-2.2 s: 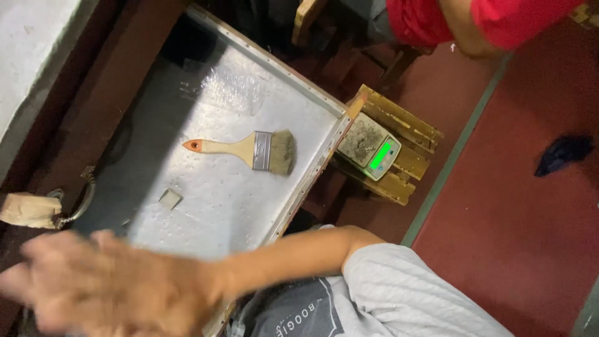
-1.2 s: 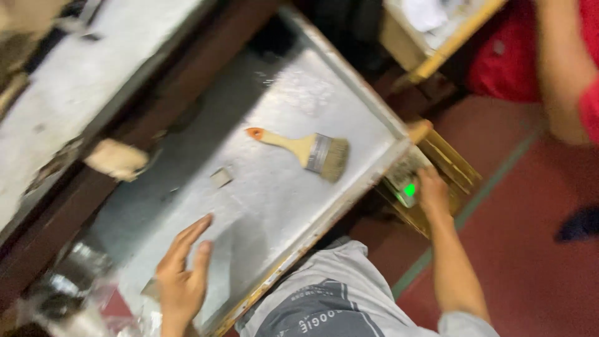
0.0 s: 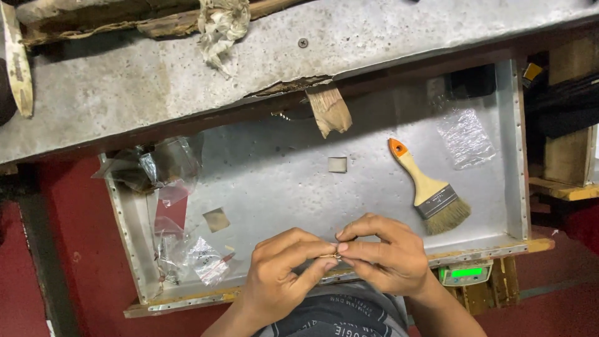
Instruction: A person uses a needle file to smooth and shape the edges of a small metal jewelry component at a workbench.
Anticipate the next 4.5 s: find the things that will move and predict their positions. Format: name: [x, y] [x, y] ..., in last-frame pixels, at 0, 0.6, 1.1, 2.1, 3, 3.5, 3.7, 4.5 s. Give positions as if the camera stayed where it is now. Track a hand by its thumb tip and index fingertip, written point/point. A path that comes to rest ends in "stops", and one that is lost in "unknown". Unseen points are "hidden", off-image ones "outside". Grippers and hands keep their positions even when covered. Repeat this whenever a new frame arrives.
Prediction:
left hand: [335, 260]/[335, 246] [334, 261]/[329, 246] [324, 252]/[320, 240] [329, 258]/[316, 235] [333, 260]/[326, 264] [332, 257]/[330, 248] [331, 256]/[329, 249] [332, 252]/[325, 247]
right hand: [345, 254]/[341, 246] [343, 251]/[340, 245] [339, 256]/[340, 242] [340, 257]/[338, 248] [341, 263]/[341, 256] [340, 257]/[362, 253] [340, 256]/[360, 253] [338, 256]/[354, 250]

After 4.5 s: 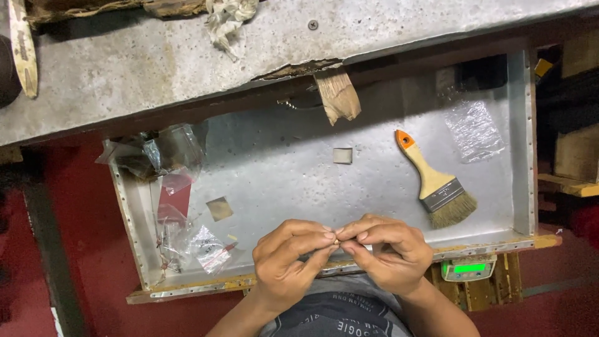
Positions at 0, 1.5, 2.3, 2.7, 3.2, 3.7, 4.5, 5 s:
small gold jewelry piece: [337, 242] [328, 234] [333, 236] [332, 238] [331, 236] [314, 224] [330, 237] [330, 238]
left hand: [337, 243]/[330, 237] [319, 234]/[317, 223] [326, 240]/[324, 228] [326, 239]/[324, 230] [326, 243]/[325, 232] [304, 227]/[309, 222] [324, 242]/[326, 231] [327, 246]/[327, 233]
right hand: [343, 247]/[360, 240] [331, 247]/[342, 227] [337, 247]/[344, 229] [339, 246]/[342, 230] [346, 238]/[342, 231] [378, 333]/[379, 323] [341, 238]/[345, 230] [340, 237]/[346, 230]

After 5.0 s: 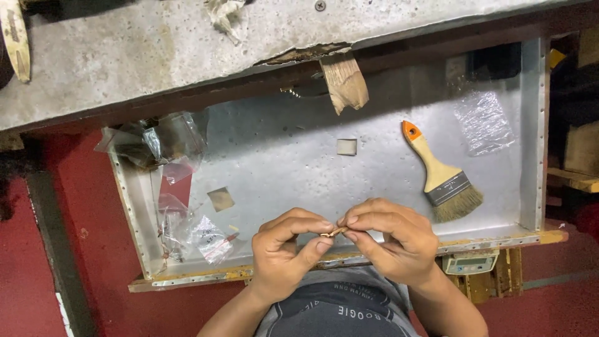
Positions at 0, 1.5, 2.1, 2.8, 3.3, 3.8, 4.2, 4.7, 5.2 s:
small gold jewelry piece: [333, 232] [337, 236] [335, 235] [278, 182] [315, 139] [332, 113] stops
needle file: hidden hidden hidden hidden hidden hidden [384, 177] [358, 162] [354, 159]
left hand: [330, 240]/[329, 227] [332, 238]/[336, 233] [331, 244]/[332, 243] [280, 183]/[281, 179] [309, 143]/[310, 145] [324, 114]/[326, 112] [330, 121]/[325, 117] stops
right hand: [343, 231]/[350, 224] [344, 247]/[348, 238] [344, 243]/[346, 232] outside outside outside [400, 201]/[401, 178] [390, 199]/[386, 178] [386, 193]/[383, 175]

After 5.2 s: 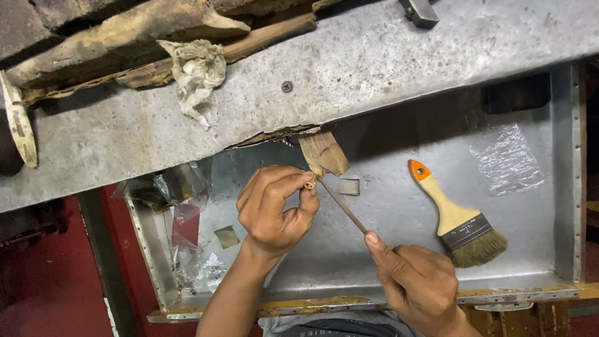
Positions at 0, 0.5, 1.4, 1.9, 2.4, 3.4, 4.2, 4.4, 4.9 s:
small gold jewelry piece: [313, 181] [311, 178] [310, 181] [310, 180] [315, 179] [352, 255] [354, 271] stops
needle file: [348, 212] [353, 217] [340, 210] [348, 215] [348, 209] [370, 206] [382, 214] [386, 217] [383, 223]
left hand: [309, 185]/[306, 180] [309, 183]/[303, 178] [310, 186]/[304, 178] [309, 183]/[305, 178] [311, 181]/[309, 177] [352, 262]/[341, 266] [349, 277]/[346, 261] [340, 274]/[341, 253] [351, 284]/[343, 271]
right hand: [385, 247]/[376, 235] [394, 256]/[382, 247] [368, 252]/[364, 232] [378, 256]/[378, 242] [388, 246]/[371, 237] [370, 268]/[364, 249] [363, 279]/[367, 248] [367, 273]/[373, 252] [367, 275]/[370, 255]

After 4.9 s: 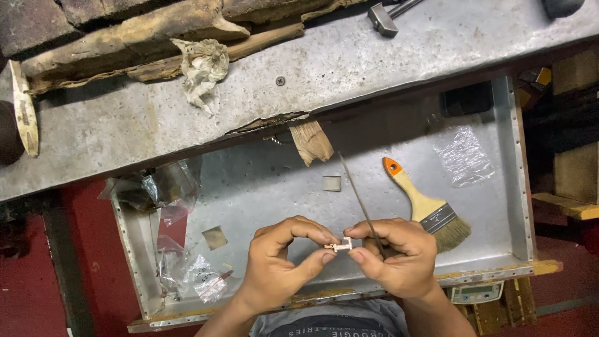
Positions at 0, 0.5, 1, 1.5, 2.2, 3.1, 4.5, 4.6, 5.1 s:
small gold jewelry piece: [341, 245] [313, 183] [309, 165] [306, 167] [307, 167] stops
needle file: [361, 203] [348, 177] [336, 187] [313, 169] [307, 165] [335, 185] [329, 179] [312, 165] [314, 183]
left hand: [336, 252]/[328, 241] [306, 197]/[301, 189] [304, 175]/[300, 169] [304, 173]/[298, 168] [304, 174]/[298, 170] [305, 174]/[299, 169] [306, 175]/[298, 171] stops
right hand: [349, 249]/[351, 232] [364, 215]/[369, 191] [364, 221]/[358, 205] [355, 204]/[337, 192] [356, 198]/[336, 190] [376, 211]/[360, 202] [366, 199]/[353, 196] [355, 190]/[337, 181] [358, 209]/[341, 201]

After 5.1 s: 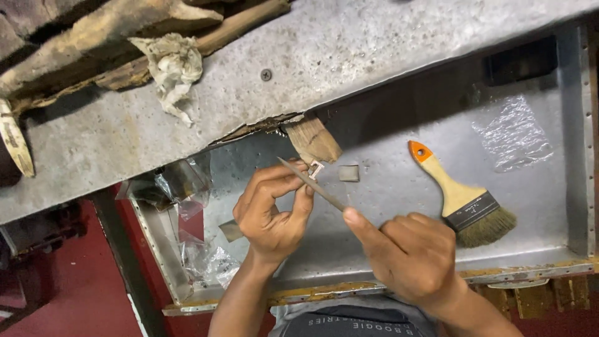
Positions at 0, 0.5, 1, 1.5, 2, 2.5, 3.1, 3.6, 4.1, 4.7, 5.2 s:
needle file: [320, 190] [330, 177] [341, 182] [320, 173] [343, 184] [316, 166] [325, 174] [337, 180] [326, 173] [360, 192] [319, 169]
right hand: [372, 218]/[351, 212] [376, 204]/[357, 201] [379, 207]/[367, 204] [370, 202]/[350, 195] [387, 211]/[369, 210] [365, 197]/[346, 188] [377, 204]/[351, 197] [387, 204]/[366, 200] [376, 201]/[352, 193] [395, 221]/[386, 216] [364, 201]/[349, 190]

